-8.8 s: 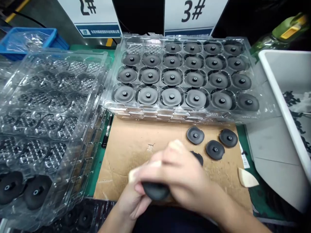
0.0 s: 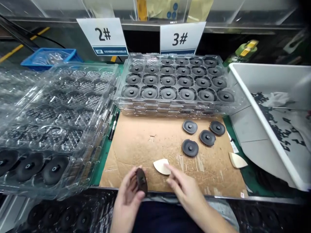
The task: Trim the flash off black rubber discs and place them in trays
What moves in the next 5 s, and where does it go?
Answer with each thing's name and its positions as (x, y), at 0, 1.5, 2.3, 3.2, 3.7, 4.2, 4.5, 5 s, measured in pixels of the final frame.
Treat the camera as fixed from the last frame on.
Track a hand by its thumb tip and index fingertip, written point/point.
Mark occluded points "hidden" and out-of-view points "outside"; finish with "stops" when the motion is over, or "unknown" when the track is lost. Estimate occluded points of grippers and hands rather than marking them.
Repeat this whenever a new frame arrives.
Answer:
black rubber disc: (141, 182) (159, 191) (147, 181) (146, 177) (162, 194) (164, 207) (157, 201) (149, 178)
cream wedge-shaped sponge: (162, 166) (147, 178) (163, 177) (156, 190) (173, 180) (159, 178) (166, 164) (161, 169)
left hand: (140, 187)/(135, 167) (152, 186)/(161, 170) (138, 186)/(146, 165) (149, 179)/(147, 161) (156, 194)/(157, 170) (152, 218)/(160, 178) (143, 212)/(153, 173) (136, 180)/(144, 161)
right hand: (166, 179)/(162, 167) (164, 177)/(148, 180) (175, 177)/(161, 176) (154, 183)/(142, 183) (179, 194)/(164, 186) (173, 182)/(158, 177) (174, 167)/(166, 157) (168, 171)/(162, 163)

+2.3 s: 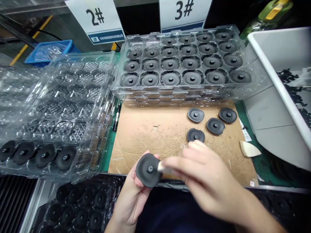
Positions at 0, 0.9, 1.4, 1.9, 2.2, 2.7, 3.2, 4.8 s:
black rubber disc: (149, 170) (148, 166) (163, 182) (165, 195) (157, 189) (151, 167) (152, 169) (147, 176)
cream wedge-shaped sponge: (163, 167) (155, 179) (172, 170) (157, 168) (169, 154) (164, 158) (158, 194) hidden
left hand: (139, 175)/(148, 155) (151, 168)/(149, 151) (156, 183)/(158, 160) (151, 205)/(162, 167) (142, 199)/(154, 162) (138, 169)/(146, 151) (149, 173)/(152, 153) (141, 179)/(150, 154)
right hand: (177, 167)/(162, 165) (153, 173)/(142, 172) (179, 184)/(163, 176) (172, 172)/(157, 166) (177, 156)/(169, 146) (171, 160)/(164, 153) (160, 185)/(145, 173) (174, 162)/(165, 158)

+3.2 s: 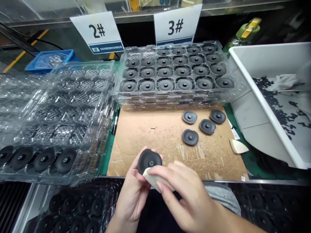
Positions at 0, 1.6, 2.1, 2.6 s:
black rubber disc: (149, 162) (145, 168) (137, 194) (140, 222)
cream wedge-shaped sponge: (155, 179) hidden (140, 174) (100, 226)
left hand: (147, 166)/(150, 149) (140, 171)/(148, 150) (129, 198)/(146, 173) (130, 204)/(142, 179)
right hand: (156, 173)/(143, 163) (171, 158)/(161, 155) (147, 178)/(131, 175) (132, 229)/(110, 227)

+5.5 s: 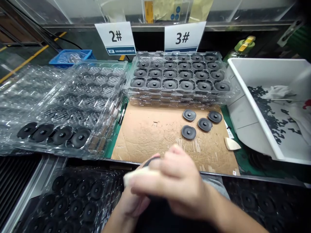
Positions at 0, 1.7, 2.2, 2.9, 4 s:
black rubber disc: (152, 164) hidden (126, 172) (127, 183) (208, 167)
cream wedge-shaped sponge: (134, 177) (134, 174) (154, 140) stops
right hand: (157, 182)/(138, 180) (157, 168)/(140, 166) (164, 147)/(159, 136) (154, 182)/(150, 171) (207, 171)/(209, 170)

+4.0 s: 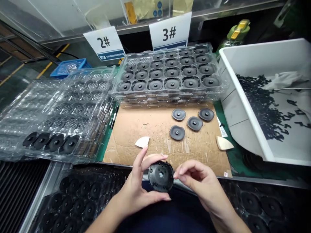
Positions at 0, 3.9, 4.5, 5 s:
black rubber disc: (161, 176) (80, 125) stops
black rubber disc: hidden outside (124, 172) (116, 151)
cream wedge-shaped sponge: (142, 142) (142, 142) (142, 142) (138, 136)
left hand: (167, 203)/(146, 148) outside/(118, 195) (110, 176)/(124, 159) (106, 154)/(116, 144)

